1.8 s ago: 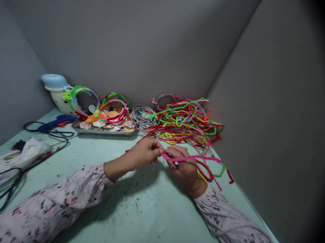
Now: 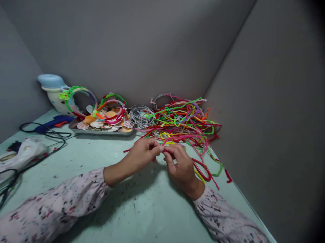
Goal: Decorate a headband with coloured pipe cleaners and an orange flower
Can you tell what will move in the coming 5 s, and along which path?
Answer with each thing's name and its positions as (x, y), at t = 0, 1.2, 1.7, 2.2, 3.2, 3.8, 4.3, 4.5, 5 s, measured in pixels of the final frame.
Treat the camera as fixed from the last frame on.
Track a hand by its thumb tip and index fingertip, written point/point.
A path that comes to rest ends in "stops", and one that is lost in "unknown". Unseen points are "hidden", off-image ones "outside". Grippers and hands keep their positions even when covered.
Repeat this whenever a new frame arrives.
pink pipe cleaner: (179, 138) (173, 145) (169, 147) (168, 148) (167, 148) (165, 145) (164, 147) (164, 149) (164, 166)
headband wrapped in coloured pipe cleaners: (173, 143) hidden (174, 140) (173, 138) (171, 138) (170, 136) (167, 136) (167, 136) (165, 141)
left hand: (165, 148)/(162, 155) (162, 151)/(158, 156) (166, 145)/(166, 152) (167, 149)/(169, 151) (167, 149)/(167, 150) (162, 143)/(163, 144) (165, 143)/(167, 143) (166, 143)/(166, 148) (165, 146)/(165, 152)
right hand: (168, 153)/(163, 150) (165, 159)/(161, 154) (169, 153)/(167, 149) (171, 153)/(169, 149) (170, 153)/(167, 148) (169, 148)/(165, 142) (168, 150)/(166, 147) (169, 150)/(167, 147) (169, 151)/(167, 144)

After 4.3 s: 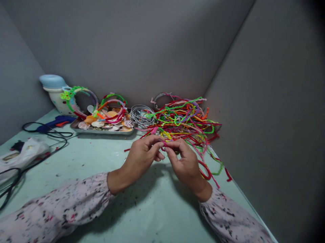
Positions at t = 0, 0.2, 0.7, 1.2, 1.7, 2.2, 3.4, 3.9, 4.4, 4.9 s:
pink pipe cleaner: (164, 146) (164, 148) (164, 165) (165, 172) (164, 176) (170, 178) (193, 153) (182, 126) (178, 127) (171, 124)
headband wrapped in coloured pipe cleaners: (168, 135) (167, 135) (165, 140) (169, 138) (171, 137) (171, 140) (167, 154) (171, 152) (168, 152) (171, 143)
left hand: (165, 142)/(167, 142) (166, 142)/(166, 147) (165, 145)/(165, 151) (166, 147)/(163, 154) (164, 150)/(159, 156) (162, 152)/(157, 156) (163, 147)/(163, 148) (165, 148)/(160, 149) (162, 145)/(160, 151) (160, 146)/(158, 151)
right hand: (168, 149)/(166, 146) (169, 149)/(167, 146) (169, 150)/(167, 143) (171, 151)/(164, 145) (170, 153)/(164, 148) (168, 153)/(163, 149) (169, 150)/(164, 147) (169, 151)/(165, 149) (168, 150)/(165, 149) (167, 152)/(164, 152)

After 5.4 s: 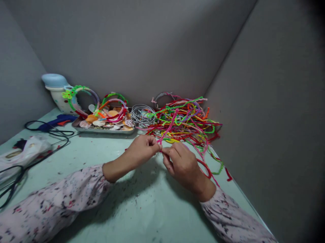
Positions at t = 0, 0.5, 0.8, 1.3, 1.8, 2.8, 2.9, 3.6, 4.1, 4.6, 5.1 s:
pink pipe cleaner: (171, 124) (170, 124) (174, 124) (173, 123) (167, 134) (165, 138) (165, 138) (164, 151) (165, 152) (165, 153) (162, 163)
headband wrapped in coloured pipe cleaners: (173, 141) (172, 143) (173, 138) (174, 136) (180, 135) (177, 138) (177, 138) (174, 142) (173, 145) (173, 144) (172, 149)
left hand: (160, 147)/(157, 152) (161, 145)/(158, 152) (162, 143)/(166, 141) (164, 144)/(168, 140) (163, 144)/(165, 147) (164, 145)/(164, 150) (164, 145)/(165, 150) (164, 146)/(162, 155) (165, 145)/(164, 155) (165, 147)/(161, 158) (164, 149)/(166, 154)
right hand: (165, 155)/(163, 155) (166, 152)/(164, 152) (172, 147)/(169, 145) (172, 147)/(170, 146) (171, 151)/(167, 151) (170, 151)/(166, 152) (171, 152)/(167, 151) (171, 154)/(167, 153) (171, 152)/(167, 152) (171, 153)/(168, 152) (171, 150)/(169, 150)

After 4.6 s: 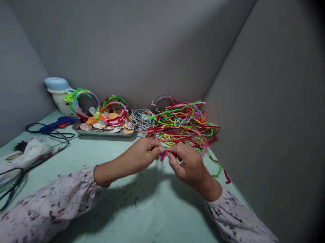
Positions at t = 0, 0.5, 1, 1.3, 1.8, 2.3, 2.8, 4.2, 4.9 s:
pink pipe cleaner: (164, 156) (161, 166) (162, 177) (161, 181) (145, 144) (151, 130) (159, 129) (167, 126) (159, 136)
headband wrapped in coloured pipe cleaners: (172, 147) (171, 151) (171, 159) (170, 157) (171, 146) (171, 148) (175, 146) (175, 144) (181, 137)
left hand: (164, 150)/(160, 160) (163, 152)/(165, 157) (164, 149)/(163, 148) (163, 150)/(163, 151) (166, 153)/(160, 154) (164, 151)/(159, 156) (162, 152)/(156, 159) (164, 149)/(169, 145) (164, 148)/(165, 150)
right hand: (169, 155)/(167, 155) (170, 153)/(168, 153) (170, 151)/(167, 153) (170, 153)/(168, 154) (168, 156)/(165, 157) (167, 158)/(166, 160) (166, 162)/(165, 164) (171, 152)/(170, 154) (172, 154)/(171, 156)

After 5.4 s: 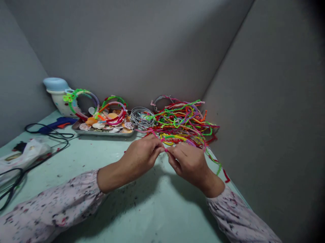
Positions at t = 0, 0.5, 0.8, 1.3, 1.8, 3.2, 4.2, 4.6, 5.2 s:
pink pipe cleaner: (158, 138) (157, 138) (161, 150) (164, 146) (167, 144) (151, 165) (145, 151) (144, 144) (147, 138)
headband wrapped in coloured pipe cleaners: (179, 138) (178, 138) (177, 141) (176, 146) (177, 149) (172, 155) (171, 151) stops
left hand: (163, 148)/(162, 153) (163, 147)/(162, 152) (162, 149)/(160, 156) (161, 147)/(164, 146) (162, 146)/(164, 145) (166, 151)/(163, 151) (166, 150)/(164, 150) (164, 149)/(162, 153) (164, 150)/(162, 154)
right hand: (170, 155)/(169, 156) (170, 154)/(169, 156) (170, 155)/(168, 156) (173, 148)/(170, 148) (175, 146)/(172, 144) (171, 155)/(169, 156) (170, 153)/(169, 155) (169, 155)/(167, 157) (168, 157)/(168, 160)

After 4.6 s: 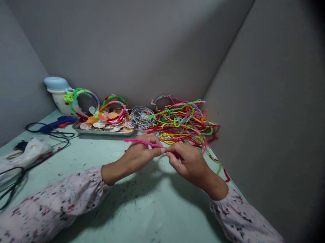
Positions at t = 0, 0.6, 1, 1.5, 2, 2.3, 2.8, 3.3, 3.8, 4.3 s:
pink pipe cleaner: (145, 142) (148, 137) (149, 133) (151, 134) (153, 135) (158, 128) (156, 126) (155, 127) (165, 144) (164, 145)
headband wrapped in coloured pipe cleaners: (172, 150) (171, 149) (166, 160) (171, 150) (172, 142) (173, 142) (175, 138) (178, 133) (181, 125) (180, 126)
left hand: (165, 148)/(163, 152) (164, 149)/(162, 153) (163, 146)/(161, 151) (162, 149)/(158, 154) (164, 145)/(161, 150) (163, 142)/(164, 142) (165, 145)/(169, 142) (166, 144)/(169, 141) (168, 146)/(165, 145) (165, 146)/(162, 149)
right hand: (170, 154)/(168, 156) (169, 156)/(168, 159) (168, 153)/(164, 151) (167, 158)/(163, 158) (168, 155)/(165, 155) (171, 149)/(166, 148) (171, 149)/(167, 150) (172, 150)/(168, 149) (171, 151)/(169, 147) (170, 152)/(168, 151)

